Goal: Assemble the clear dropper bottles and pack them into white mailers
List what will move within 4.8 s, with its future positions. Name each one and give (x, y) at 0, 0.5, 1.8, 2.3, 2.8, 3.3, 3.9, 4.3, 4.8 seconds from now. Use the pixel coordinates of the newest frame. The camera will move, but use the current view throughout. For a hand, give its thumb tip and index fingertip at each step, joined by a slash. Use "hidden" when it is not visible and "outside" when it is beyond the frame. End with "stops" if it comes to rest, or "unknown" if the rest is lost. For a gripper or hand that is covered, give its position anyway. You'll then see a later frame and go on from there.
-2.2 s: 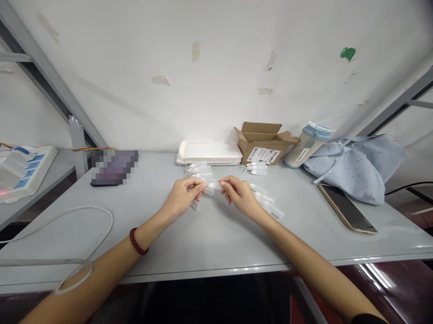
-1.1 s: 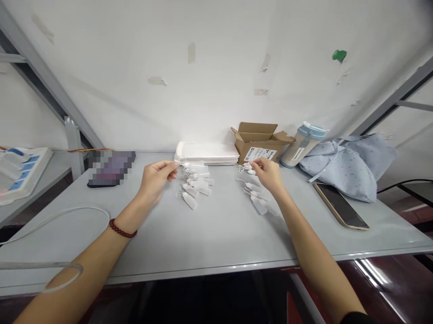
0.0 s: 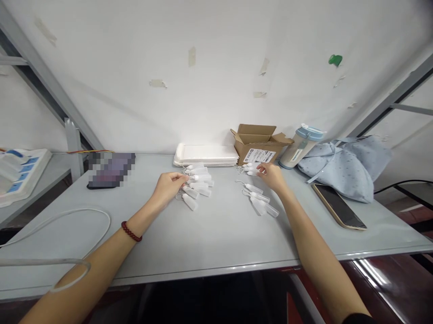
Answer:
clear dropper bottle with white cap: (254, 172) (256, 170) (256, 168) (255, 168) (225, 177) (222, 178) (223, 178) stops
left hand: (190, 177)/(188, 182) (191, 177)/(188, 183) (193, 178)/(191, 184) (190, 173)/(189, 180) (201, 179)/(200, 184) (207, 186)/(206, 193) stops
right hand: (258, 174)/(256, 171) (257, 172)/(256, 166) (259, 172)/(255, 167) (254, 169)/(253, 166) (232, 177)/(231, 173) (228, 180)/(228, 174) (228, 180)/(227, 175) (225, 183)/(225, 178) (225, 183)/(225, 178)

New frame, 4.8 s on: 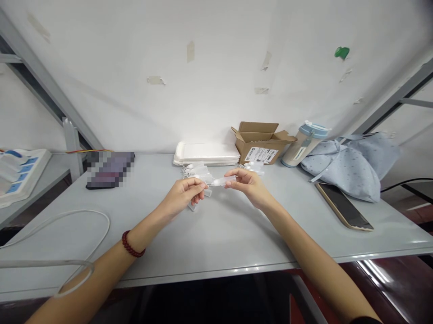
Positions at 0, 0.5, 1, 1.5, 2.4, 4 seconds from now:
clear dropper bottle with white cap: (221, 182) (221, 182) (222, 182) (221, 183) (219, 189) (196, 164)
left hand: (207, 185)/(204, 194) (208, 186)/(204, 195) (207, 186)/(204, 195) (207, 185)/(203, 194) (207, 190)/(204, 198) (185, 167)/(185, 170)
right hand: (226, 183)/(226, 178) (227, 182)/(226, 177) (227, 183)/(226, 178) (225, 184)/(224, 180) (220, 193)/(219, 188) (234, 172)/(235, 172)

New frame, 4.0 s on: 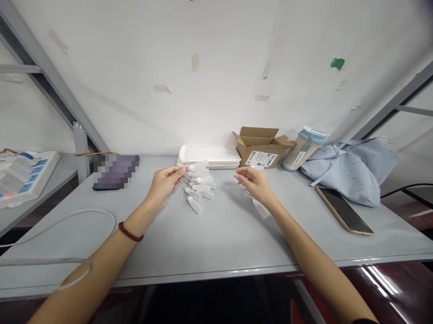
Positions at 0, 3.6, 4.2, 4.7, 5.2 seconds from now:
clear dropper bottle with white cap: hidden (256, 191) (256, 191) (255, 189) (227, 187)
right hand: (236, 175)/(236, 175) (258, 175)/(255, 172) (256, 180)/(254, 182) (254, 189)/(252, 189) (226, 187)/(221, 189)

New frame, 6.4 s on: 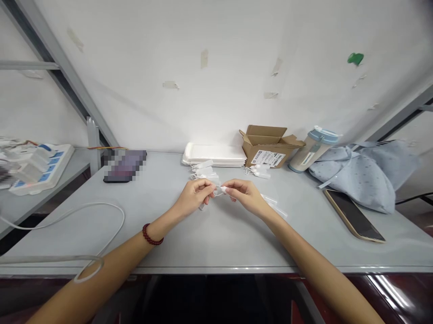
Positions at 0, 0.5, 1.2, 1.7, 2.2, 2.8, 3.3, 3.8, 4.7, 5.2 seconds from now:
clear dropper bottle with white cap: (227, 190) (227, 190) (226, 190) (225, 192) (225, 189) (221, 188) (221, 188) (223, 186) (203, 169) (206, 178)
left hand: (216, 187)/(214, 195) (215, 186)/(216, 193) (215, 188)/(215, 197) (216, 191)/(215, 199) (214, 187)/(212, 196) (211, 187)/(208, 196) (213, 189)/(210, 198) (211, 185)/(210, 196) (189, 168)/(186, 174) (197, 172)/(195, 177)
right hand: (225, 189)/(220, 191) (225, 189)/(220, 191) (225, 189)/(220, 191) (224, 192)/(220, 191) (224, 190)/(221, 187) (227, 186)/(223, 189) (228, 186)/(223, 188) (229, 185)/(224, 187) (252, 175)/(255, 180) (262, 191)/(266, 193)

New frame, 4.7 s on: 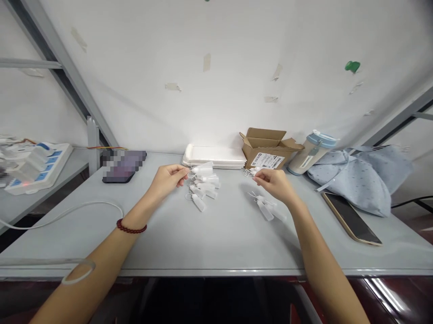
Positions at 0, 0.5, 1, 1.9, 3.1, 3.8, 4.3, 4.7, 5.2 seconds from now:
clear dropper bottle with white cap: (202, 170) (205, 179) (208, 180) (208, 181) hidden hidden hidden hidden hidden
clear dropper bottle with white cap: (268, 202) (268, 202) (267, 202) (250, 184) (229, 196) stops
left hand: (189, 169)/(186, 176) (197, 173)/(195, 178) (198, 178)/(196, 184) (196, 176)/(196, 180) (211, 191)/(215, 196) (215, 190)/(213, 201) (215, 191)/(211, 202) stops
right hand: (251, 177)/(254, 182) (261, 193)/(265, 195) (263, 201)/(264, 197) (247, 186)/(246, 187) (227, 195)/(224, 198) (224, 199)/(222, 201) stops

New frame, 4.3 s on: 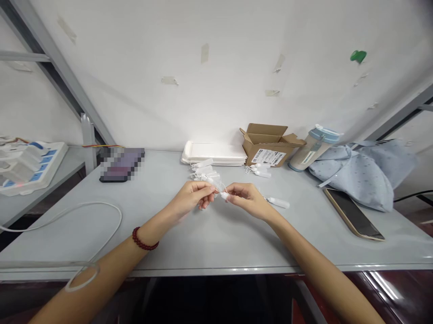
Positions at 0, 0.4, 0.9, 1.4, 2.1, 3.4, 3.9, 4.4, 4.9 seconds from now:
clear dropper bottle with white cap: (228, 196) (228, 196) (228, 195) (227, 196) (228, 194) (208, 173) (210, 174) hidden hidden
clear dropper bottle with white cap: (268, 208) (268, 208) (268, 208) (268, 208) (268, 208) (268, 208) (268, 211) (235, 197) (232, 205)
left hand: (217, 188)/(212, 200) (217, 189)/(212, 200) (216, 189)/(212, 200) (217, 193)/(213, 205) (217, 191)/(215, 203) (198, 171)/(197, 175) (198, 174)/(196, 169) (208, 181)/(209, 179) (219, 188)/(221, 190)
right hand: (226, 197)/(224, 199) (226, 196)/(223, 199) (227, 196)/(224, 198) (225, 199)/(223, 202) (227, 197)/(224, 199) (255, 181)/(258, 187) (262, 208)/(271, 208) (236, 199)/(234, 201) (227, 205)/(225, 207)

